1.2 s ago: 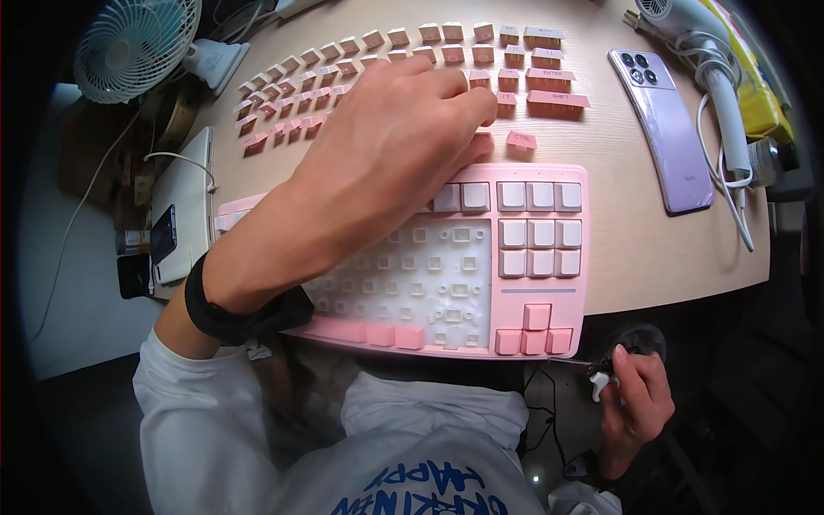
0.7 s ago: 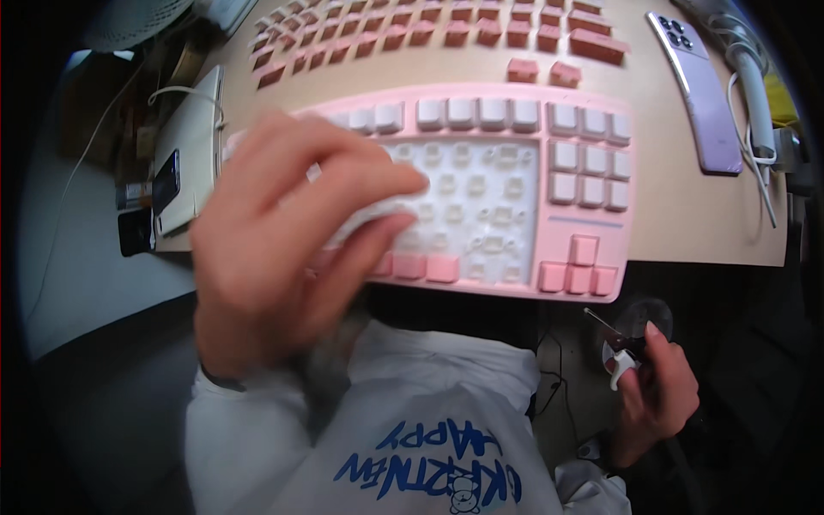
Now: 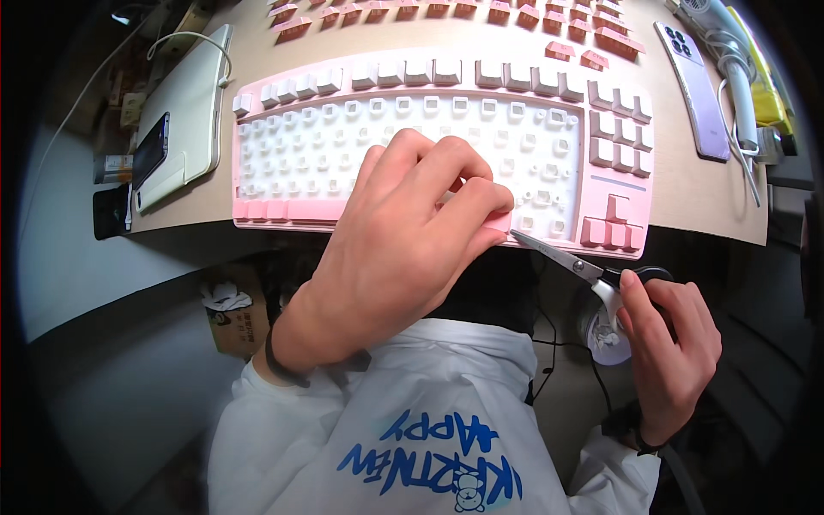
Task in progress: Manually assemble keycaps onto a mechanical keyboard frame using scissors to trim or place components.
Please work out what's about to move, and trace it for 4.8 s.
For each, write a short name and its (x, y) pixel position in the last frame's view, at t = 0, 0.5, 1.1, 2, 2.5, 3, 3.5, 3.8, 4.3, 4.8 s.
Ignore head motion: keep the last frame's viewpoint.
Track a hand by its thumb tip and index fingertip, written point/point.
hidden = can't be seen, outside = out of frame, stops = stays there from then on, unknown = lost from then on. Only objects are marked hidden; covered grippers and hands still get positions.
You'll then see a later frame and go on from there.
scissors with black and white handles: (595, 274) (591, 263) (567, 275) (601, 291) (593, 291) (601, 297) (582, 297) (577, 275) (568, 267) (554, 276)
small pink keycap: (497, 223) (497, 221) (498, 219) hidden hidden hidden (523, 44) stops
left hand: (482, 232)/(498, 208) (484, 234)/(500, 206) (482, 232)/(497, 202) (499, 50)/(499, 38) (508, 47)/(509, 36) (517, 34)/(514, 19) (439, 254)/(470, 188) (452, 237)/(470, 205) (455, 229)/(464, 202) (446, 230)/(463, 202)
right hand: (625, 305)/(629, 276) (616, 289)/(621, 261) (591, 289)/(596, 275) (604, 308)/(627, 283) (600, 308)/(622, 283) (605, 314)/(624, 290) (607, 316)/(616, 295) (611, 301)/(616, 272) (593, 287)/(594, 259) (577, 290)/(582, 270)

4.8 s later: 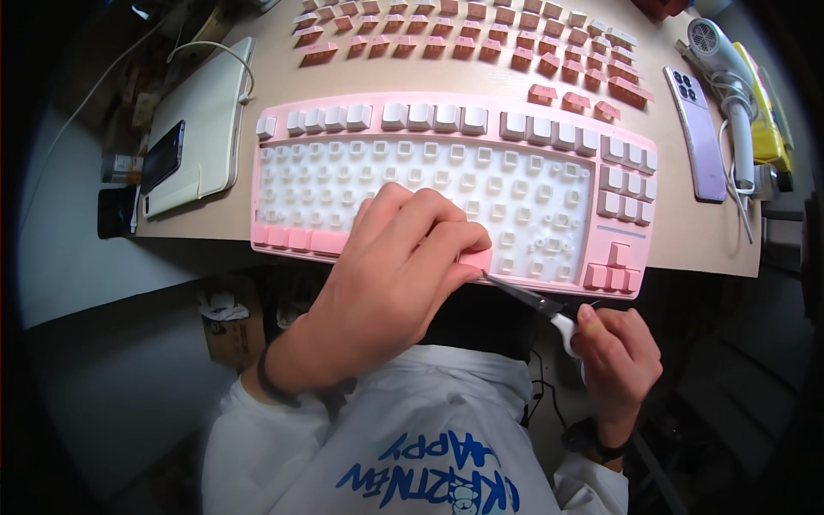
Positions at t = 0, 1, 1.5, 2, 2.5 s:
scissors with black and white handles: (555, 312) (578, 324) (579, 327) (557, 316) (556, 311)
small pink keycap: (475, 260) (500, 135) (507, 86) stops
left hand: (462, 269)/(480, 246) (499, 86)/(491, 70) (494, 75)/(495, 56) (426, 298)/(437, 246) (438, 269)/(445, 240)
right hand: (575, 324)/(581, 308) (585, 335)/(604, 315) (585, 338)/(602, 317) (584, 335)/(589, 316) (590, 336)/(591, 316)

